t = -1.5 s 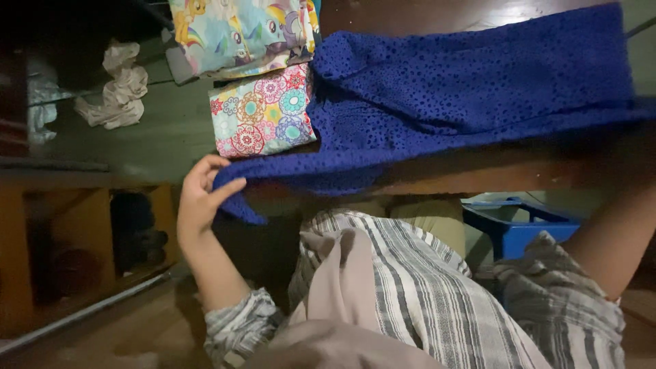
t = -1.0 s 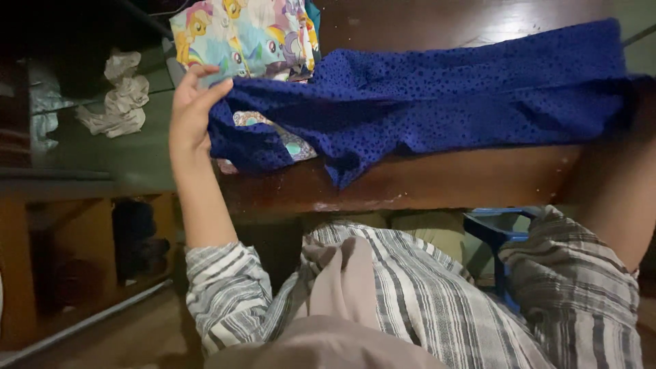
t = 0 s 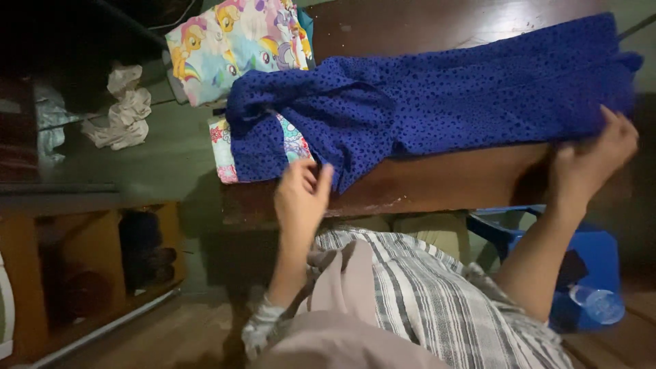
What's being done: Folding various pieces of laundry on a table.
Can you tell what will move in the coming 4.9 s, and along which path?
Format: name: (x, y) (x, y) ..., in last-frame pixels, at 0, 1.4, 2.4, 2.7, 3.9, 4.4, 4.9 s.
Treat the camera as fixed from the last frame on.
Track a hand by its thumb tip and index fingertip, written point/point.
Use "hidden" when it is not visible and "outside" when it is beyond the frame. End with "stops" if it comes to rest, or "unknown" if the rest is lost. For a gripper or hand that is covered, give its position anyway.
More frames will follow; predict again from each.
blue dotted garment: (430, 103) (440, 133) (434, 128) (433, 130) (487, 122) (498, 122) (465, 125)
left hand: (330, 170)/(313, 167) (349, 194)/(339, 186) (342, 184)/(333, 182) (342, 183)/(333, 182) (345, 144)/(334, 137) (405, 163)/(413, 140) (399, 153)/(392, 115)
right hand: (584, 150)/(601, 117) (588, 128)/(614, 110) (253, 133)/(231, 104) (255, 123)/(237, 106) unknown

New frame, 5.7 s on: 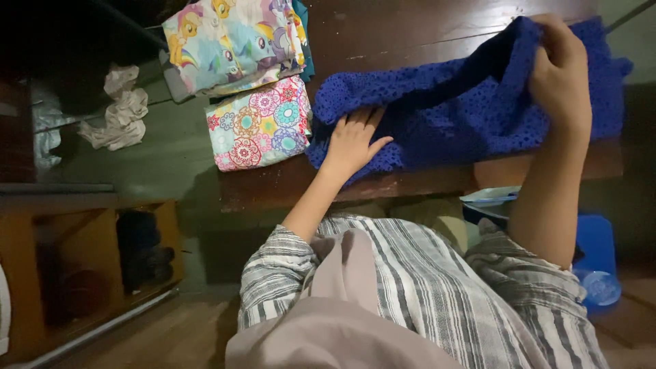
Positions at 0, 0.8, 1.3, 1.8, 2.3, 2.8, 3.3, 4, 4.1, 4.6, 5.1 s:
blue dotted garment: (466, 113) (464, 109) (466, 108) (488, 104) (467, 107) stops
left hand: (390, 139)/(380, 107) (378, 138)/(377, 130) (370, 139)/(377, 126) (368, 143)/(382, 126) (340, 172)/(327, 168) (324, 161)/(320, 161) (327, 155)/(319, 148) (357, 130)/(338, 120) (354, 133)/(340, 125) (334, 119)/(331, 105) (380, 122)/(364, 89)
right hand: (541, 50)/(527, 26) (557, 106)/(582, 107) (575, 70)/(589, 56) (426, 114)/(422, 97) (369, 120)/(364, 104) (372, 96)/(374, 88) (364, 104)/(352, 97) (375, 95)/(372, 87) (374, 95)/(372, 89) (365, 99)/(368, 92) (370, 101)/(370, 89)

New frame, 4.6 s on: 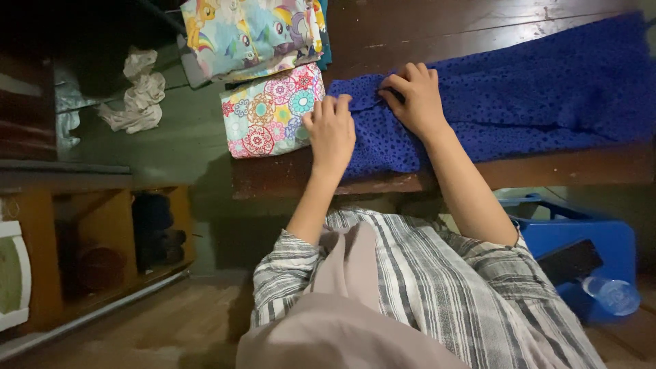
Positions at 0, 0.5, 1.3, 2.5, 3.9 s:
blue dotted garment: (494, 105) (492, 106) (518, 98) (491, 108) (492, 107)
left hand: (350, 114)/(348, 98) (396, 118)/(382, 84) (409, 131)/(376, 86) (415, 147)/(372, 87) (419, 149)/(377, 89)
right hand: (382, 94)/(386, 87) (387, 97)/(388, 84) (447, 109)/(452, 72) (539, 69)/(570, 33) (500, 92)/(517, 58)

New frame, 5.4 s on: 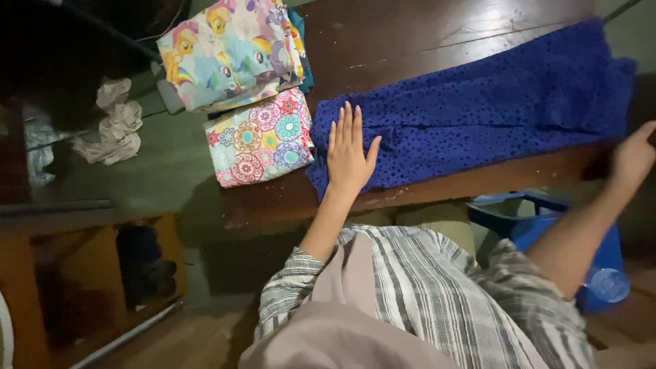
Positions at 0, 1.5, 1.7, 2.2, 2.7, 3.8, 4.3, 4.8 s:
blue dotted garment: (477, 116) (471, 130) (470, 128) (469, 130) (467, 129) (473, 128) (469, 130) (445, 133)
left hand: (379, 137)/(356, 107) (382, 136)/(362, 101) (380, 136)/(362, 100) (370, 137)/(363, 106) (338, 161)/(305, 144) (345, 135)/(334, 119) (320, 143)/(312, 133) (301, 157)/(290, 145)
right hand: (651, 121)/(634, 147) (518, 123)/(540, 103) (394, 129)/(405, 97) (378, 129)/(385, 97) (376, 129)/(384, 96) (377, 131)/(385, 98) (353, 140)/(358, 109) (329, 155)/(330, 123)

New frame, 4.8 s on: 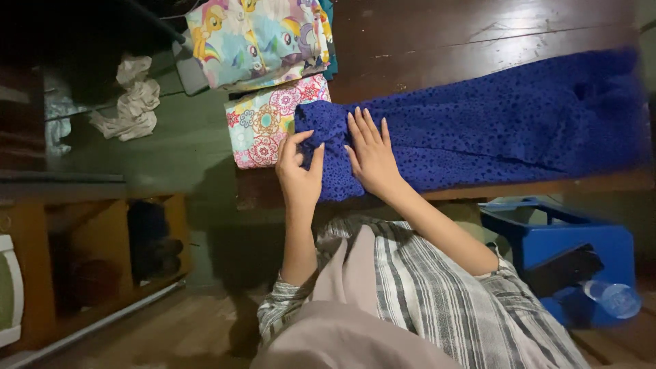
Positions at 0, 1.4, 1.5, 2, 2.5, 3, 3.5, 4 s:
blue dotted garment: (472, 133) (515, 126) (515, 126) (517, 128) (522, 127) (523, 125) (528, 122) (528, 122)
left hand: (322, 146)/(312, 134) (435, 190)/(436, 151) (438, 193)/(437, 152) (438, 199)/(435, 162) (442, 193)/(435, 152) (439, 153)/(451, 131) (455, 112)/(455, 105) (462, 105)/(455, 98)
right hand: (348, 147)/(352, 115) (444, 137)/(450, 141) (447, 136)/(455, 139) (399, 152)/(399, 116) (465, 109)/(470, 76) (460, 179)/(469, 169) (457, 174)/(466, 169) (470, 166)/(470, 170)

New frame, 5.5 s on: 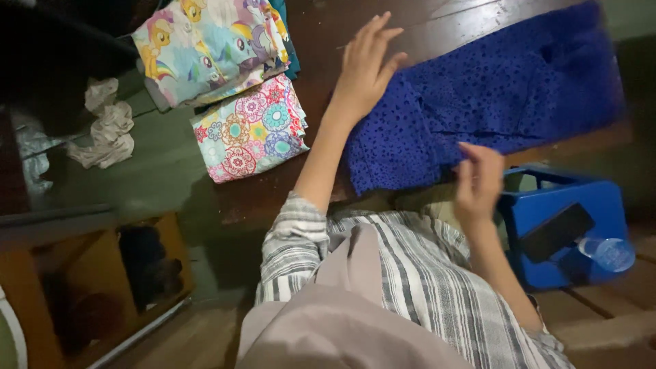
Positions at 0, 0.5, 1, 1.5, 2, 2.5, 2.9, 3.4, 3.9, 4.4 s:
blue dotted garment: (487, 97) (483, 98) (477, 99) (478, 102) (474, 102) (477, 101) (453, 107) (416, 125) (407, 131) (424, 119)
left hand: (403, 62)/(398, 33) (415, 189)/(412, 155) (405, 174)/(409, 161) (403, 173)/(404, 156) (373, 178)/(370, 169) (358, 133)/(340, 130) (337, 137)/(327, 135) (307, 158)/(297, 153) (312, 160)/(297, 154) (358, 138)/(335, 122)
right hand: (462, 163)/(460, 148) (434, 174)/(442, 168) (426, 168)/(439, 152) (389, 138)/(384, 103) (392, 132)/(390, 98) (391, 130)/(390, 95) (372, 138)/(371, 103) (350, 159)/(346, 125) (354, 165)/(345, 142) (376, 151)/(368, 136)

